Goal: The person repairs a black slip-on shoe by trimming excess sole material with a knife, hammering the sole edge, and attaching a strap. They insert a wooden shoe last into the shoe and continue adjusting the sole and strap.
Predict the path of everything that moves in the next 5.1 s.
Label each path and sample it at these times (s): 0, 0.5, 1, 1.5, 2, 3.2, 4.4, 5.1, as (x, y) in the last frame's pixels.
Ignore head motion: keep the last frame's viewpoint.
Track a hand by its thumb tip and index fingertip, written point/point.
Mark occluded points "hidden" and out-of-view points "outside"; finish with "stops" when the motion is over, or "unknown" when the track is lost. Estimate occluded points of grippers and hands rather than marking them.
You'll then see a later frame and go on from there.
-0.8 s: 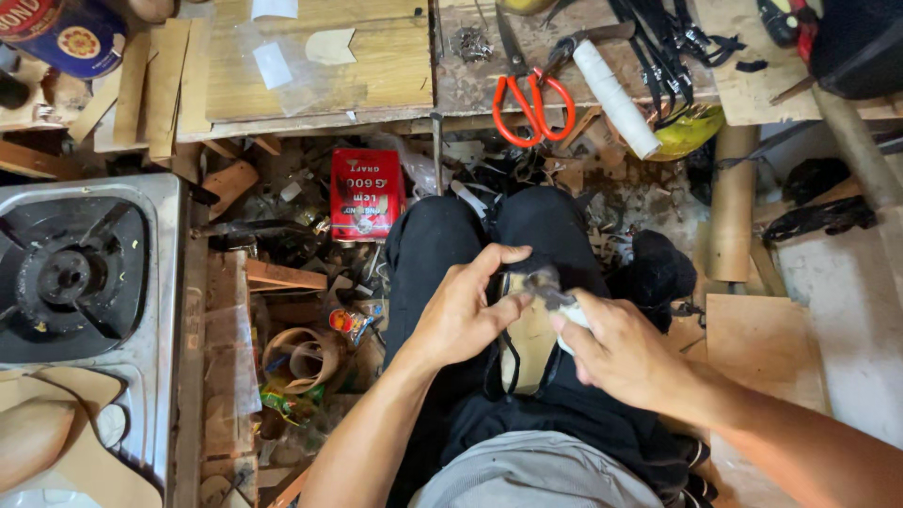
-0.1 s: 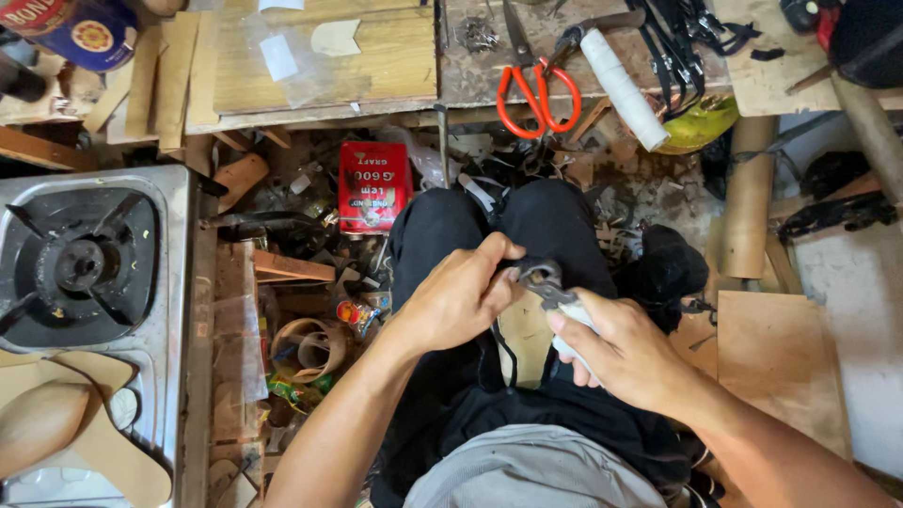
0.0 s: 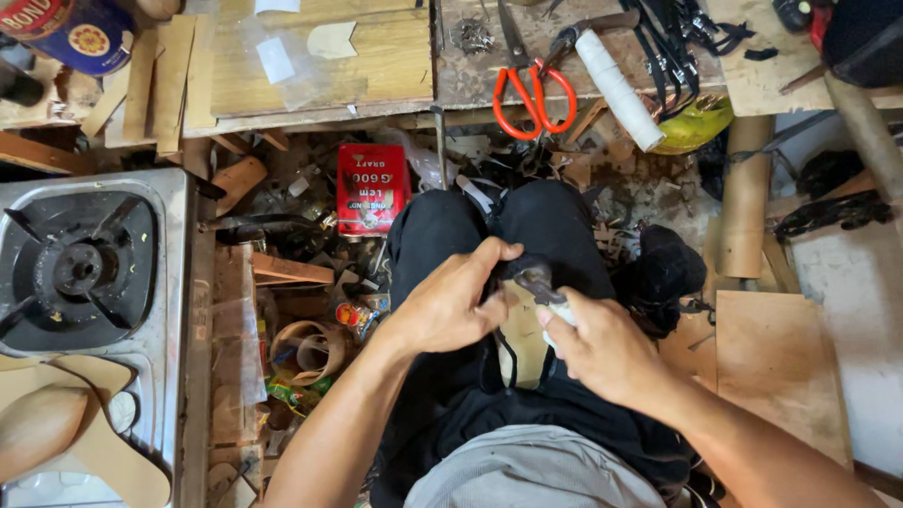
black knit slip-on shoe on a wooden last: (521, 330) (517, 323) (486, 299) (499, 261) (484, 264) (535, 384) (534, 363) (541, 401)
lasting pliers with white-wrapped handles: (556, 305) (639, 359) (573, 380) stops
left hand: (510, 296)/(514, 253) (498, 299)/(501, 244) (448, 274)/(436, 224) (386, 261)/(401, 212) (427, 265)/(433, 248) (493, 359)/(507, 322) (485, 315)/(479, 330) (489, 345)/(483, 356)
right hand: (549, 318)/(558, 325) (582, 347)/(574, 332) (598, 345)/(584, 327) (584, 325)/(577, 276) (534, 331)/(562, 277) (589, 349)/(588, 335) (572, 304)/(577, 308) (582, 336)/(586, 334)

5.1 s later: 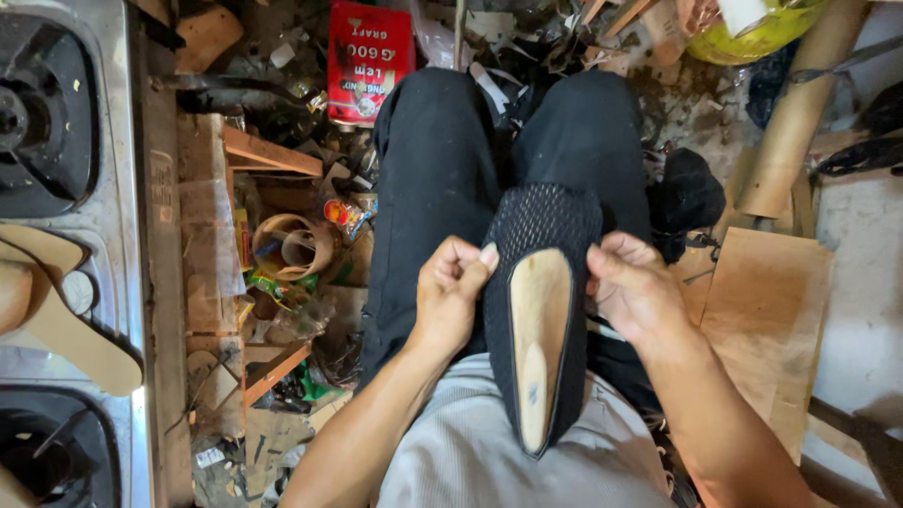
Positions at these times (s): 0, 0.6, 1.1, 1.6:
black knit slip-on shoe on a wooden last: (540, 317) (543, 343) (510, 258) (488, 177)
lasting pliers with white-wrapped handles: (600, 327) (600, 327) (600, 327) (623, 288)
left hand: (492, 254)/(484, 265) (488, 282)/(532, 272) (434, 205)/(522, 205) (421, 120)/(479, 114)
right hand: (596, 255)/(601, 253) (598, 286)/(553, 249) (570, 229)/(558, 219) (577, 315)/(586, 288)

